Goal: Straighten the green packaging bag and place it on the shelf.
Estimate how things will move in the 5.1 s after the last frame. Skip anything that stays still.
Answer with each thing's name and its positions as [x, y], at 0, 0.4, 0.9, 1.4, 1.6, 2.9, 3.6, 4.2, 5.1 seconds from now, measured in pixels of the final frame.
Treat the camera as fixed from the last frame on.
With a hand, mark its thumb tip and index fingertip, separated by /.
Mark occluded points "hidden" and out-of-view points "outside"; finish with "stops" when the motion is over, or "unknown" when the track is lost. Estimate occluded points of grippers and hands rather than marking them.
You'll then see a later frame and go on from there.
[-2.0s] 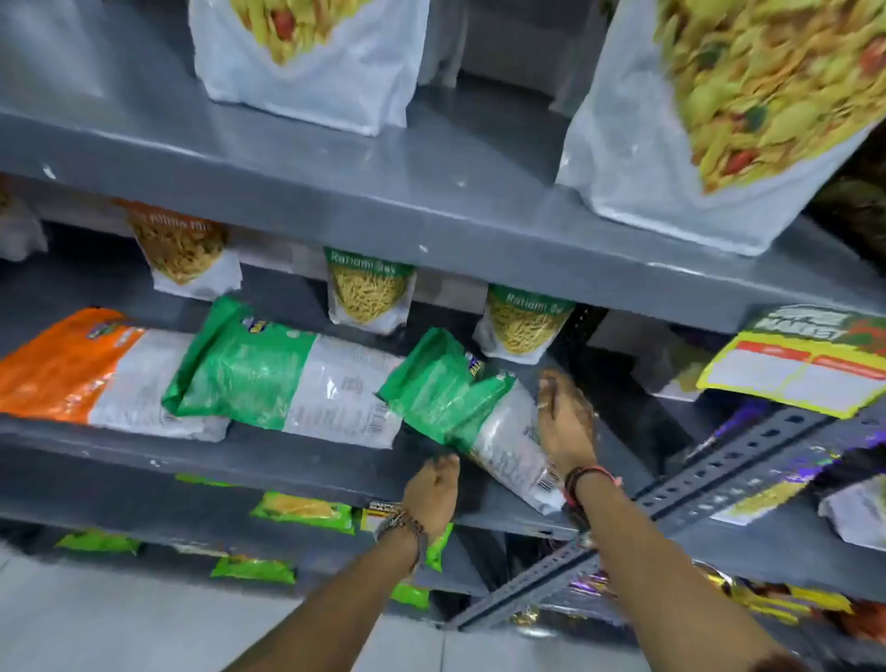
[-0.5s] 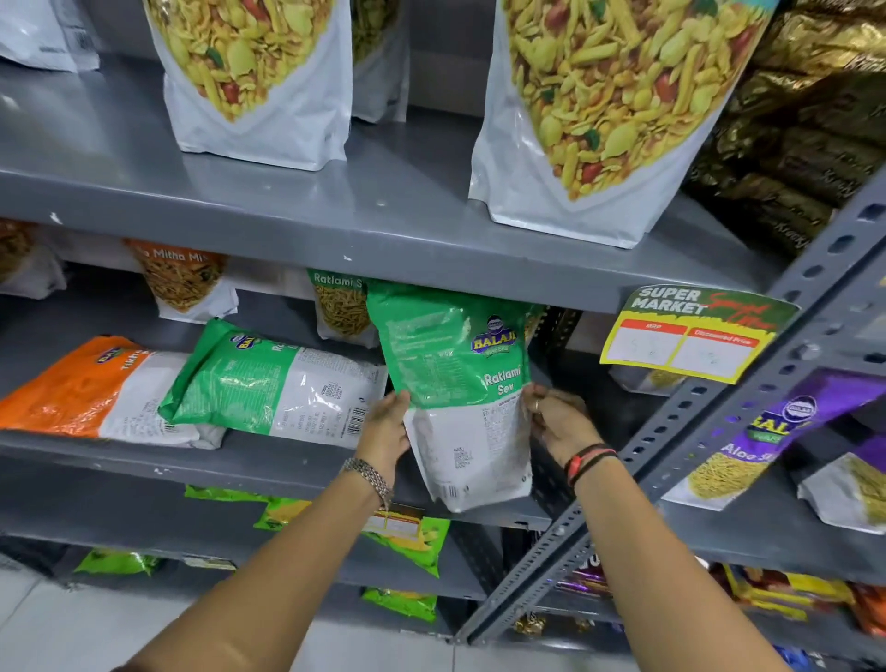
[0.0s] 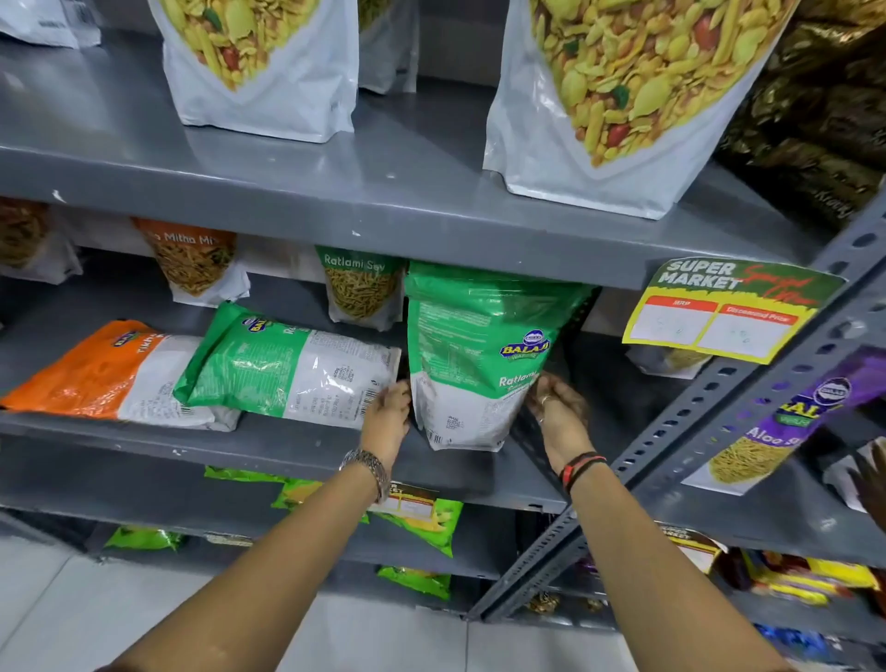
green Balaji Ratlami Sev bag: [478, 358] [504, 370] [502, 373] [502, 362] [514, 354] [552, 376] stops
green Balaji Ratlami Sev bag: [288, 371] [288, 371] [288, 371] [288, 371] [288, 371] [293, 370] [299, 327] [330, 351] [334, 344]
left hand: [400, 385]/[414, 380] [438, 397]/[451, 404] [433, 422]/[439, 411] [443, 399]/[459, 396] [435, 366]/[467, 372] [275, 405]/[261, 421] [258, 318]/[243, 327] [291, 369]/[308, 380] [306, 401]/[305, 394]
right hand: [536, 381]/[524, 374] [550, 411]/[520, 418] [570, 398]/[539, 405] [574, 394]/[538, 395] [591, 414]/[548, 404] [331, 329]/[347, 331] [385, 361]/[369, 356] [406, 370]/[370, 399] [422, 330]/[374, 337]

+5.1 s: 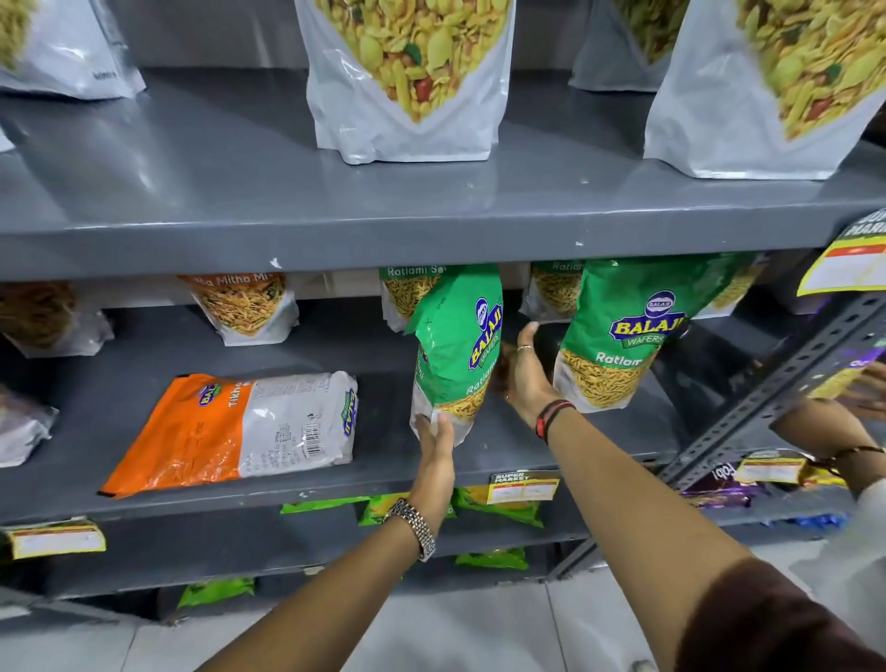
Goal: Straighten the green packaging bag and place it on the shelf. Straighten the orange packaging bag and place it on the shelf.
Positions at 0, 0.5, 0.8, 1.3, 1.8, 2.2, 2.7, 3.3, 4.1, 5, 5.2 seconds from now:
orange Balaji Tikha Mitha Mix bag: [238, 430] [238, 430] [238, 430] [244, 430] [218, 430] [154, 385] [198, 365] [230, 380] [214, 379] [241, 349] [241, 349]
left hand: [441, 413]/[419, 408] [390, 369]/[407, 369] [365, 468]/[375, 458] [211, 467]/[235, 474] [163, 468]/[191, 465] [59, 389]/[63, 401] [90, 386]/[109, 381] [187, 404]/[209, 410] [178, 456]/[208, 440] [100, 437]/[144, 432] outside
right hand: [530, 321]/[472, 338] [545, 367]/[505, 377] [460, 432]/[448, 435] [306, 363]/[311, 387] [287, 388]/[280, 388] [278, 406]/[242, 401] [278, 390]/[251, 399] [279, 410]/[235, 458] [273, 335]/[247, 362] [279, 441]/[276, 439] [199, 453]/[203, 445]

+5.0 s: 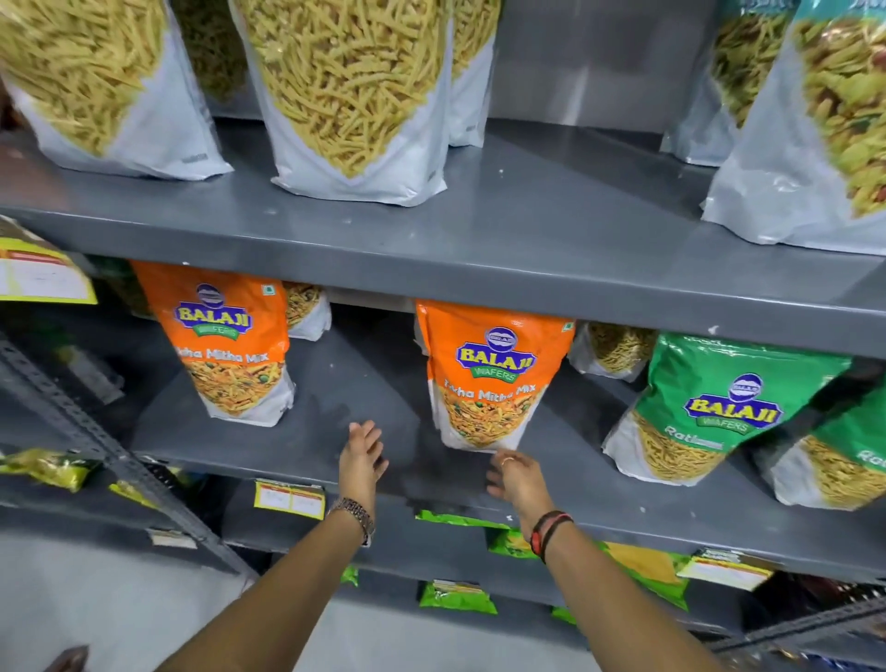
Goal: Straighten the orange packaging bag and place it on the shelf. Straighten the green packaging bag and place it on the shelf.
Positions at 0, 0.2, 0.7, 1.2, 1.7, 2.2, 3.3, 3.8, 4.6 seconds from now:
orange Balaji Tikha Mitha Mix bag: [491, 374] [491, 374] [491, 374] [491, 374] [491, 374] [491, 374] [441, 363] [434, 362] [426, 364]
left hand: [357, 422]/[374, 423] [271, 440]/[267, 432] [211, 386]/[186, 351] [202, 369]/[193, 351] [201, 393]/[186, 374] [352, 420]/[362, 417] [397, 461]/[395, 416] [391, 461]/[389, 420] [458, 487]/[473, 466]
right hand: [498, 461]/[487, 456] [428, 455]/[424, 447] [257, 381]/[288, 365] [267, 367]/[275, 362] [319, 396]/[320, 390] [504, 447]/[509, 440] [483, 418]/[473, 414] [480, 416]/[466, 416] [667, 500]/[649, 502]

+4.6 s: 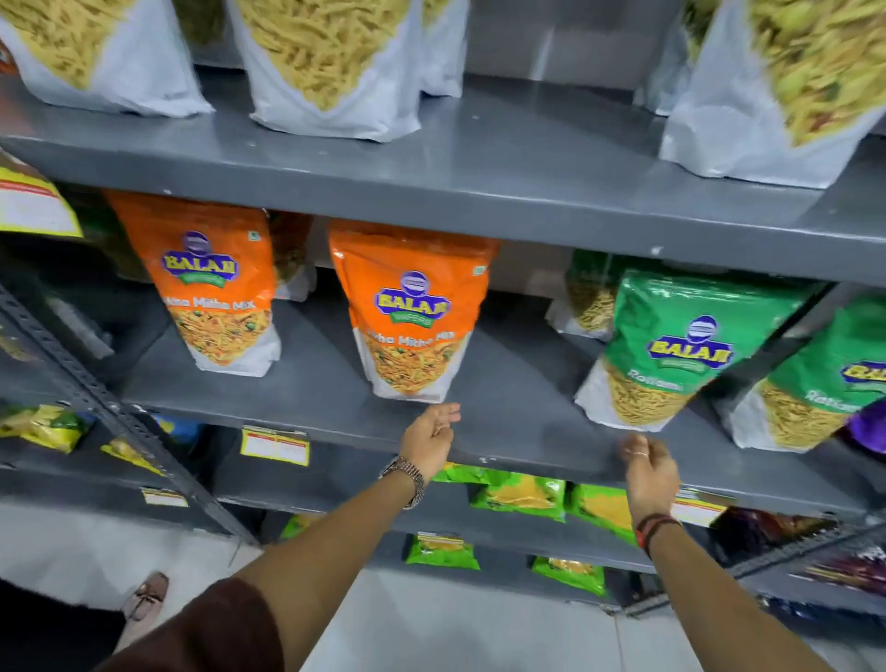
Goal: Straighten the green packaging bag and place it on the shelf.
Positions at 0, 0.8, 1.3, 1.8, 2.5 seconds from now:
green Balaji Ratlami Sev bag: [824, 382] [824, 382] [824, 382] [824, 382] [797, 364]
green Balaji Ratlami Sev bag: [678, 349] [653, 349] [638, 348] [645, 350] [645, 350]
left hand: [440, 433]/[455, 414] [607, 435]/[582, 388] [588, 435]/[564, 390] [586, 458]/[591, 434] [768, 445]/[723, 408]
right hand: [636, 442]/[620, 446] [689, 403]/[653, 404] [677, 400]/[639, 403] [754, 445]/[724, 447] [858, 412]/[810, 418]

